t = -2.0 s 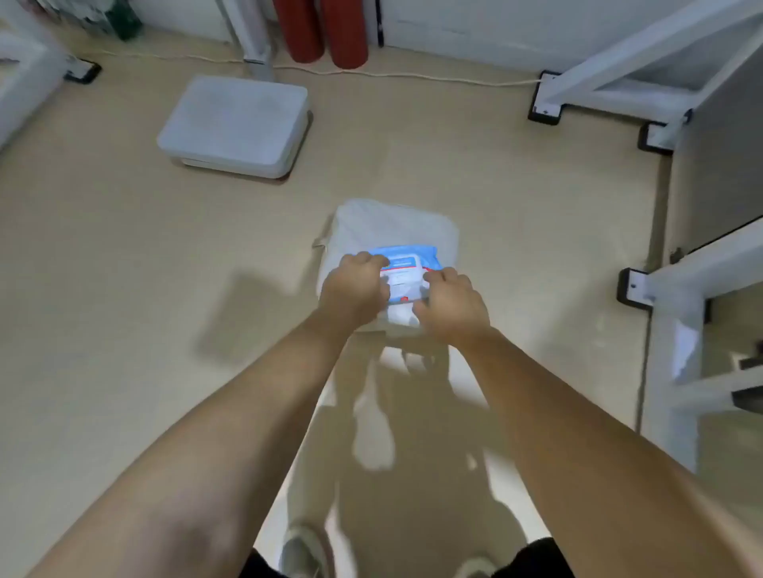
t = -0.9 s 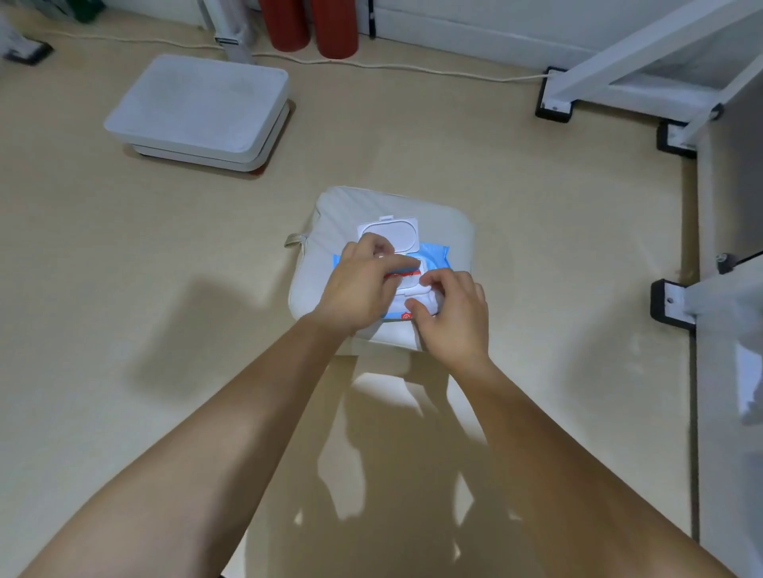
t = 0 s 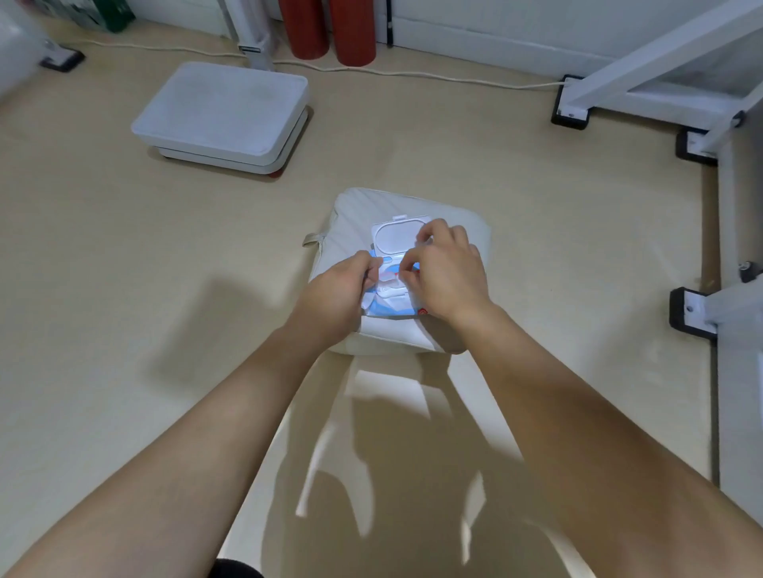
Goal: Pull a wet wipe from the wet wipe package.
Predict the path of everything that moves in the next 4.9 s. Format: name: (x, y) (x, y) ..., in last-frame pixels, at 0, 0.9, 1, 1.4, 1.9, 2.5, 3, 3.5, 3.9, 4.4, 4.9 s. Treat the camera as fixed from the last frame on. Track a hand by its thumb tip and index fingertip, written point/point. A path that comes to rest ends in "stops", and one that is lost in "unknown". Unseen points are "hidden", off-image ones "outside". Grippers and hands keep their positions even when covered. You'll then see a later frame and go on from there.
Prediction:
blue and white wet wipe package: (391, 286) (387, 292) (390, 290) (400, 292) (415, 290) (429, 288) stops
white wet wipe: hidden hidden hidden hidden hidden hidden (406, 279) (404, 267) (402, 268) (400, 266) (385, 255)
left hand: (355, 300)/(365, 284) (404, 273)/(377, 283) (405, 281)/(387, 262) (408, 289)/(391, 288) (399, 273)/(402, 279) (405, 273)/(391, 265) (400, 259)/(387, 267) (396, 247)/(394, 259) (381, 240)/(370, 244) (368, 233)/(363, 229) (345, 223)/(339, 222)
right hand: (403, 267)/(402, 267) (415, 274)/(424, 263) (416, 276)/(425, 264) (428, 271)/(431, 272) (427, 274)/(430, 276) (420, 282)/(418, 272) (418, 282)/(417, 272) (418, 283)/(417, 276) (418, 283)/(418, 275) (418, 284)/(416, 280) (420, 282)/(417, 287)

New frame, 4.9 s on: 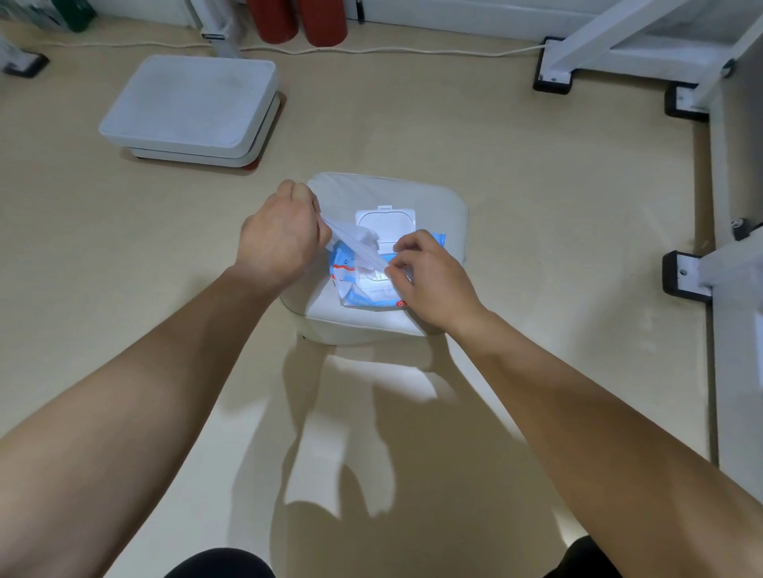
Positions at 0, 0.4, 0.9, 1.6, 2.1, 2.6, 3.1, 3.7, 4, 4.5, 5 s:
blue and white wet wipe package: (384, 273) (381, 273) (380, 266) (347, 277) (347, 277) (347, 277) (361, 268) (388, 271) (382, 274) (392, 263) (395, 262)
white wet wipe: (354, 240) (340, 203) (342, 153) (381, 204) (447, 217) (394, 242) (309, 249) (347, 289) (328, 322) (291, 309) outside
left hand: (309, 209)/(303, 208) (290, 176)/(294, 185) (278, 156)/(308, 144) (317, 199)/(358, 193) (343, 209)/(337, 205) (359, 247)/(377, 236) (332, 248)/(319, 248) (376, 251)/(390, 241) (371, 291)/(365, 301) (321, 259)/(317, 282) outside/(352, 567)
right hand: (393, 265)/(391, 270) (395, 265)/(397, 277) (403, 268)/(391, 245) (414, 187)/(398, 192) (441, 175)/(436, 192) (416, 197)/(398, 216) (413, 271)/(404, 254) (426, 283)/(423, 258) (397, 292)/(406, 185) (425, 301)/(415, 276) (435, 535)/(398, 469)

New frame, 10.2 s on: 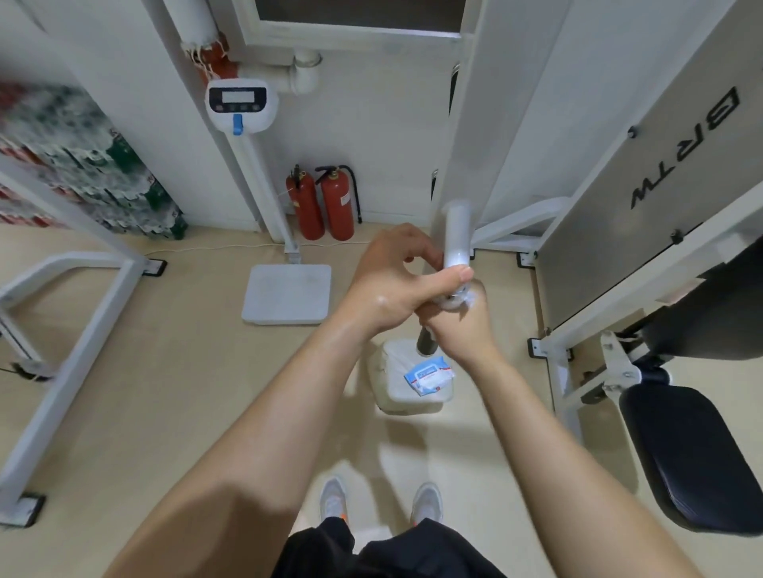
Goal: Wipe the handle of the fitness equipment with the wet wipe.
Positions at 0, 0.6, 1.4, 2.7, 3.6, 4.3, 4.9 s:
white wet wipe: (457, 299) (461, 309) (447, 334) (317, 305) (359, 192) (352, 164) (414, 201)
left hand: (476, 268)/(448, 273) (480, 276)/(452, 276) (475, 279)/(448, 278) (309, 281)/(320, 272) (349, 180)/(354, 178) (368, 132)/(370, 126) (446, 187)/(458, 187)
right hand: (423, 300)/(433, 308) (426, 299)/(442, 318) (419, 326)/(441, 344) (328, 270)/(324, 286) (376, 188)/(379, 188) (349, 172)/(359, 159) (393, 201)/(384, 201)

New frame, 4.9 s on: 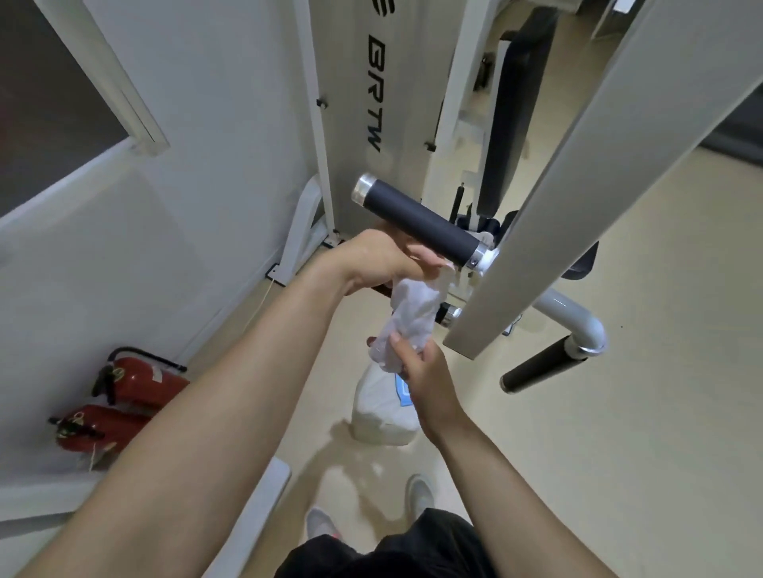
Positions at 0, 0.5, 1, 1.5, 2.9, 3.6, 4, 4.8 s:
white wet wipe: (412, 315) (420, 320) (416, 318) (429, 314) (431, 301) (433, 298) (448, 302) (417, 280)
left hand: (427, 277)/(429, 267) (433, 271)/(439, 275) (412, 285)/(431, 289) (415, 316)/(421, 299) (416, 298)/(428, 281) (427, 307)/(427, 280) (440, 310)/(437, 297) (398, 291)/(392, 283)
right hand: (392, 335)/(383, 344) (416, 353)/(409, 378) (399, 325)/(395, 323) (391, 342)/(396, 317) (420, 340)/(418, 323) (455, 286)/(499, 284) (466, 275)/(502, 283) (469, 268)/(497, 282)

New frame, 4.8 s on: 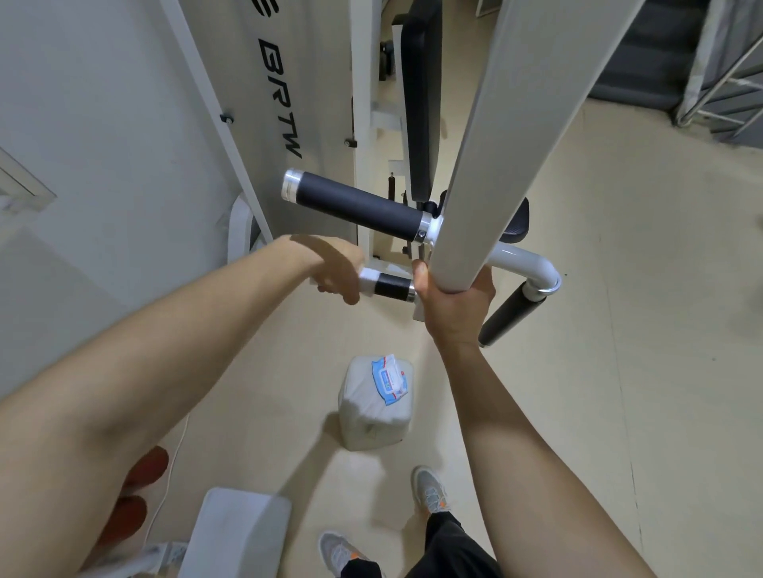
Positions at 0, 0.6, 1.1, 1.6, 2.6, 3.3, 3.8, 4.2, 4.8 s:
white wet wipe: (368, 281) (363, 281) (402, 288) (414, 294) (385, 283) (389, 292) (362, 297) (361, 303) (339, 314)
left hand: (352, 298)/(344, 291) (348, 302)/(339, 292) (384, 301)/(378, 289) (400, 285)/(394, 287) (367, 279)/(364, 278) (376, 283)/(373, 285) (356, 307)/(349, 295) (358, 298)/(360, 291) (319, 302)/(323, 306)
right hand: (416, 259)/(446, 266) (416, 263)/(447, 271) (412, 263)/(448, 268) (417, 262)/(449, 263) (418, 266)/(449, 270) (418, 270)/(451, 268) (411, 282)/(445, 285) (399, 371)/(393, 368) (370, 349)/(359, 347)

